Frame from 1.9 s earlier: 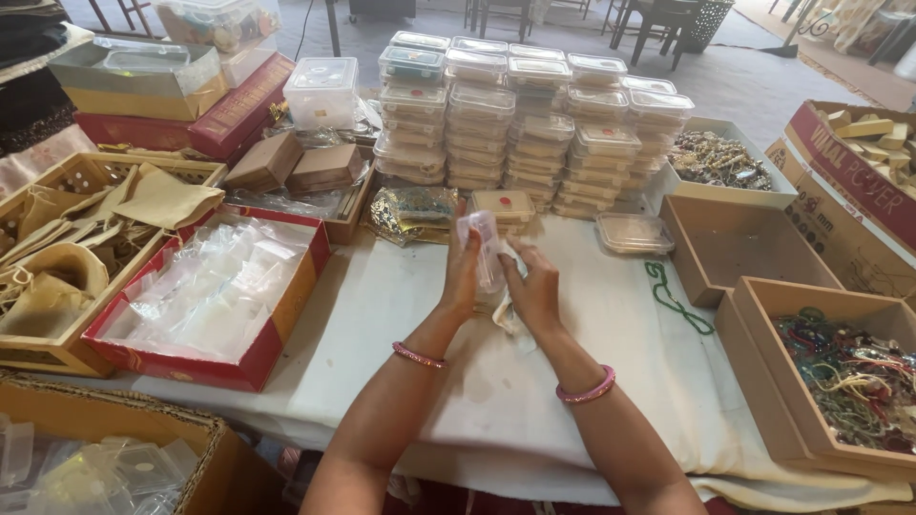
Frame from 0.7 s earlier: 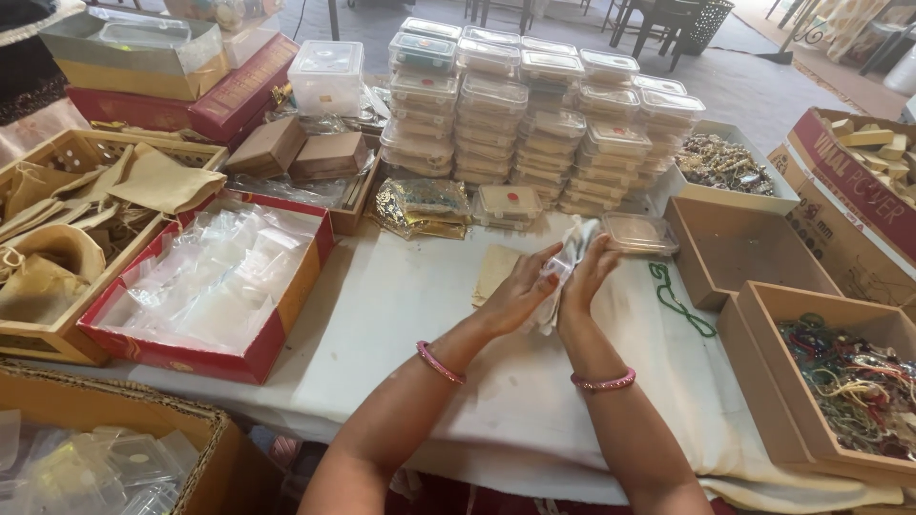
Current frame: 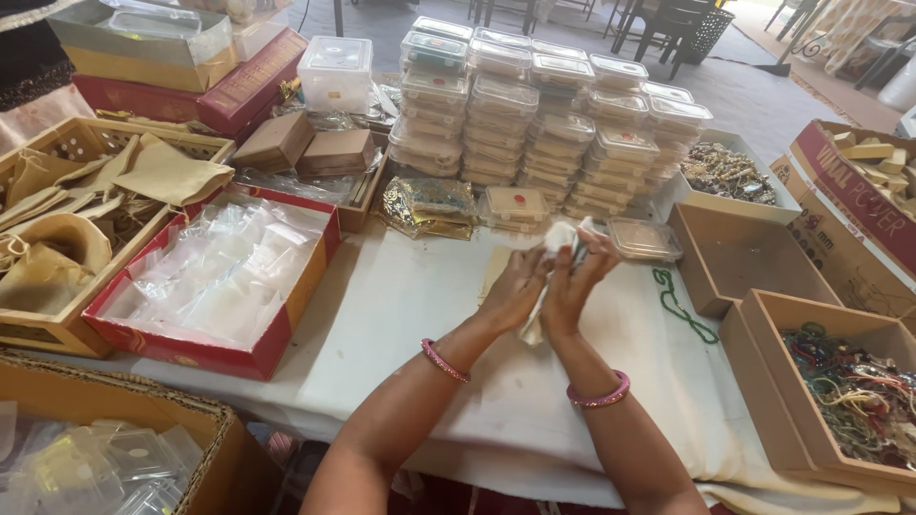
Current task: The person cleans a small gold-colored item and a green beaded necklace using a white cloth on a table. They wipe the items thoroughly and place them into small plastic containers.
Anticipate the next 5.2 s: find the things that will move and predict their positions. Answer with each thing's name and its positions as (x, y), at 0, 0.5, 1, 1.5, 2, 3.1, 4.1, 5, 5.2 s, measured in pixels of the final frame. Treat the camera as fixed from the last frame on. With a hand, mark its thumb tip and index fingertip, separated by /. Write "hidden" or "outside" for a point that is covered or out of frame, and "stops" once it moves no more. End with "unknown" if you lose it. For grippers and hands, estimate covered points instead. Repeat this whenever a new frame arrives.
white cloth: (551, 272) (474, 254) (536, 278) (502, 271) (578, 250) (488, 266) (519, 264) (585, 232) (517, 250)
clear plastic container with hinged lid: (555, 260) (471, 233) (531, 250) (492, 235) (544, 259) (507, 252) (519, 242) (535, 245) (512, 217)
left hand: (544, 258)/(544, 238) (458, 223)/(475, 207) (532, 246)/(531, 223) (478, 217)/(480, 202) (518, 270)/(517, 225) (468, 219)/(498, 222) (503, 243)/(519, 225) (524, 256)/(540, 242) (517, 238)/(522, 214)
right hand: (568, 246)/(579, 230) (481, 280)/(470, 249) (558, 238)/(545, 218) (499, 270)/(514, 231) (594, 234)/(591, 235) (493, 283)/(480, 253) (516, 267)/(529, 220) (585, 241)/(598, 232) (518, 264)/(522, 247)

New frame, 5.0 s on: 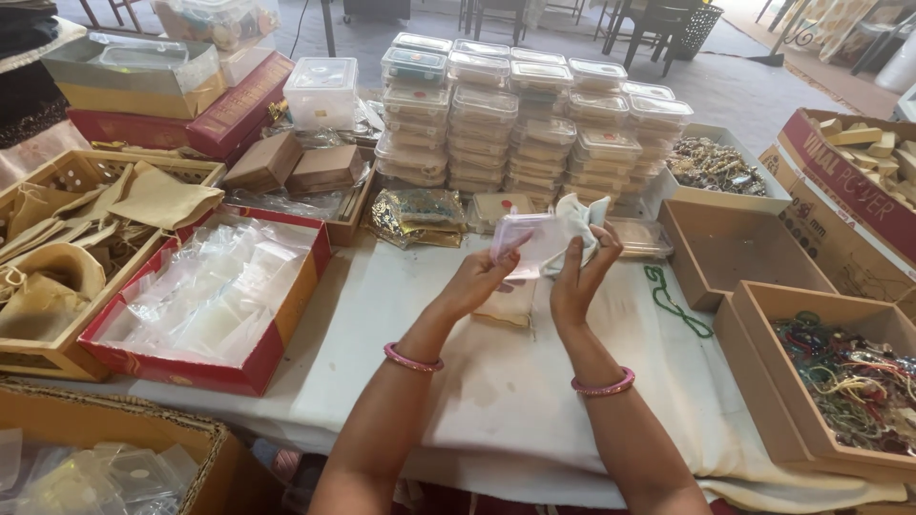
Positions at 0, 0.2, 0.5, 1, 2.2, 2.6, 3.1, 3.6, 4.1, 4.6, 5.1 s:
white cloth: (577, 229) (510, 250) (553, 233) (528, 306) (475, 273) (521, 254) (486, 292) (467, 276) (483, 277) (494, 284) (503, 294)
clear plastic container with hinged lid: (528, 245) (504, 217) (544, 233) (534, 242) (480, 238) (519, 244) (460, 228) (447, 230) (502, 234) (498, 227) (509, 237)
left hand: (517, 256)/(533, 241) (510, 238)/(515, 215) (523, 259)/(531, 225) (551, 284)/(547, 232) (453, 224)/(493, 213) (534, 271)/(512, 216) (459, 221)/(462, 198) (412, 212)/(436, 192) (447, 222)/(485, 206) (476, 230)/(486, 213) (490, 252)/(497, 220)
right hand: (577, 238)/(590, 228) (512, 264)/(515, 247) (538, 257)/(537, 245) (565, 248)/(539, 233) (471, 300)/(473, 247) (507, 263)/(529, 227) (489, 271)/(482, 257) (459, 303)/(460, 271) (492, 278)/(482, 256) (491, 268)/(491, 243) (494, 279)/(487, 267)

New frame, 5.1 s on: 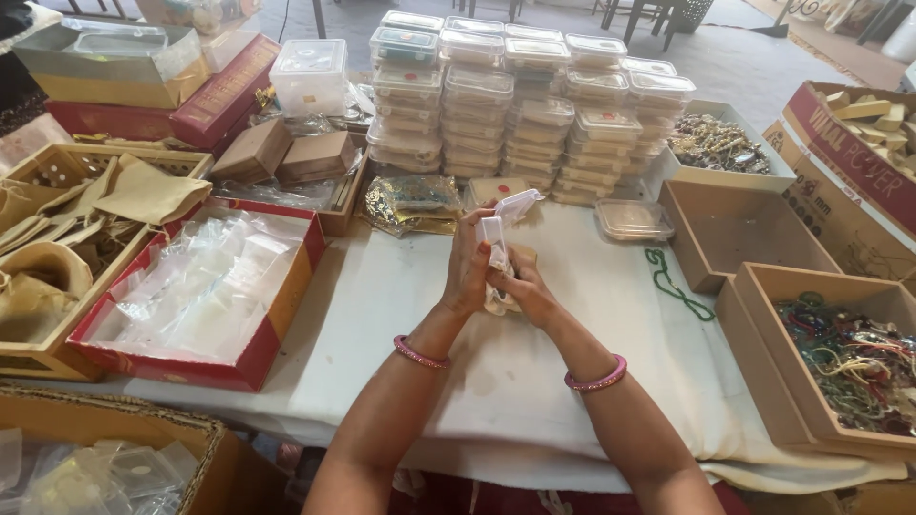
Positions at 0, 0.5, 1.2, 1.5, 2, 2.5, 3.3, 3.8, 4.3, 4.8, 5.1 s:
white cloth: (499, 283) (478, 271) (495, 297) (534, 271) (487, 224) (525, 266) (559, 247) (498, 265) (605, 233) (603, 249) (603, 249)
clear plastic container with hinged lid: (504, 226) (497, 219) (489, 236) (475, 239) (463, 200) (522, 225) (529, 220) (495, 215) (444, 219) (425, 246) (420, 258)
small tan fabric pouch: (518, 266) (518, 266) (518, 266) (518, 266) (518, 266) (518, 266) (518, 266) (518, 266) (518, 266) (474, 271) (486, 273)
left hand: (484, 242)/(491, 209) (457, 213)/(497, 223) (433, 197)/(446, 192) (443, 206)/(477, 217) (459, 213)/(477, 217) (520, 248)/(533, 232) (511, 239)/(497, 212) (470, 220)/(509, 207) (432, 216)/(425, 206) (425, 224)/(406, 197) (467, 291)/(468, 280)
right hand: (490, 269)/(483, 256) (468, 290)/(467, 250) (485, 273)/(481, 255) (512, 255)/(515, 241) (468, 283)/(472, 232) (557, 232)/(561, 208) (550, 222)/(559, 206) (487, 263)/(491, 218) (581, 241)/(579, 218) (526, 317)/(521, 299) (531, 287)/(525, 290)

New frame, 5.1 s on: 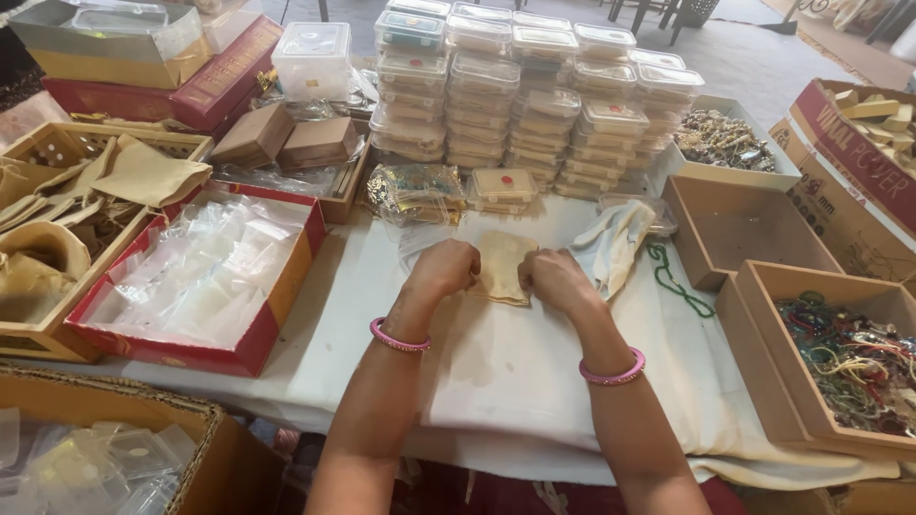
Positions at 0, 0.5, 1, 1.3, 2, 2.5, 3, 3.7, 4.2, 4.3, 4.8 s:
clear plastic container with hinged lid: (429, 246) (429, 246) (429, 246) (429, 246) (429, 246) (429, 246) (405, 238) (440, 243) (457, 247) (458, 249) (462, 257)
small tan fabric pouch: (505, 266) (507, 261) (508, 265) (504, 260) (503, 267) (505, 280) (502, 279) (506, 240) (475, 251) (471, 253) (470, 261)
left hand: (470, 283)/(471, 272) (479, 275)/(482, 270) (481, 276)/(487, 261) (484, 276)/(488, 273) (481, 278)/(489, 270) (491, 264)/(497, 258) (426, 196)/(415, 185) (450, 230)/(430, 210) (471, 256)/(476, 236) (462, 255)/(467, 239) (473, 270)/(460, 263)
right hand: (535, 280)/(528, 284) (521, 280)/(511, 279) (509, 288)/(505, 282) (506, 307)/(507, 287) (507, 300)/(502, 271) (512, 274)/(511, 266) (514, 280)/(512, 254) (521, 247)/(528, 230) (493, 259)/(498, 245) (488, 262)/(489, 247) (492, 272)/(490, 269)

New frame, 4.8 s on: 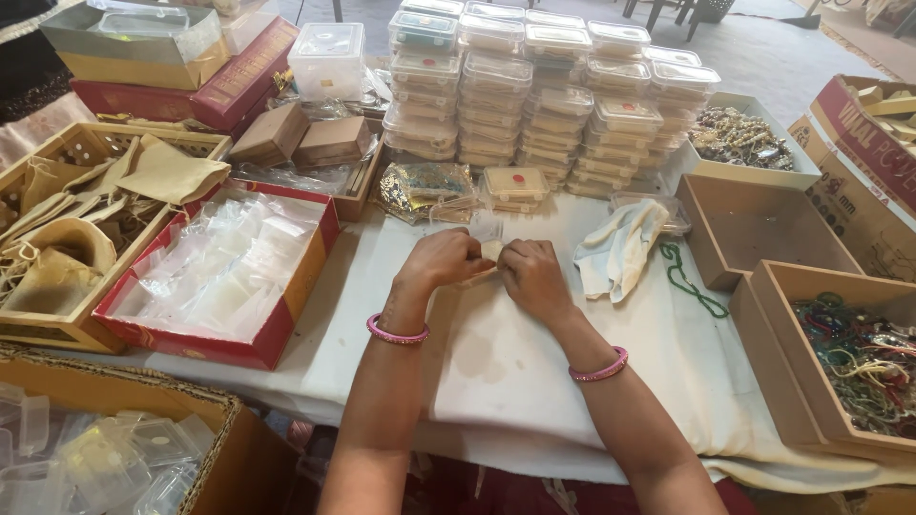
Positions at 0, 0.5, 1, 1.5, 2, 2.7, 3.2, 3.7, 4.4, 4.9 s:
clear plastic container with hinged lid: (475, 253) (478, 258) (473, 257) (479, 257) (485, 265) (477, 261) (492, 264) (489, 268) (590, 98) (563, 72)
left hand: (486, 267)/(474, 260) (465, 273)/(465, 261) (460, 202)/(424, 180) (490, 231)/(482, 216) (493, 272)/(490, 247) (481, 265)/(475, 236) (504, 261)/(496, 242) (485, 249)/(492, 239) (499, 233)/(484, 224) (505, 251)/(489, 242)
right hand: (505, 269)/(503, 266) (498, 284)/(493, 271) (507, 265)/(503, 258) (516, 242)/(521, 228) (515, 242)/(510, 242) (478, 280)/(489, 261) (484, 287)/(498, 253) (483, 287)/(494, 259) (591, 114)/(592, 105) (575, 96)/(565, 69)

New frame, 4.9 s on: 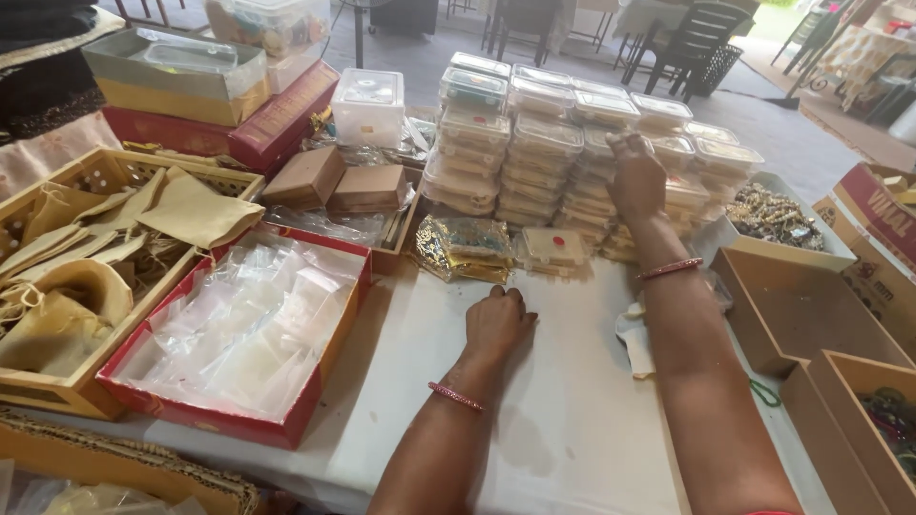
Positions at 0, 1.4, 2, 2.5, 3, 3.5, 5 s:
white cloth: (634, 336) (634, 336) (634, 336) (657, 318) (614, 371) (555, 334) (601, 285)
green beaded necklace: (763, 393) (748, 362) (650, 344) (624, 385) (582, 362) hidden (584, 342)
left hand: (535, 318)/(517, 306) (533, 323)/(519, 310) (550, 296)/(536, 310) (545, 339)/(528, 318) (530, 335)/(523, 307) (524, 339)/(517, 310) (508, 314)/(504, 308)
right hand: (616, 168)/(608, 141) (714, 347)/(715, 348) (610, 318)/(614, 310) (625, 327)/(641, 319) (608, 389)/(607, 361) (578, 354)/(560, 330) (608, 324)/(602, 300)

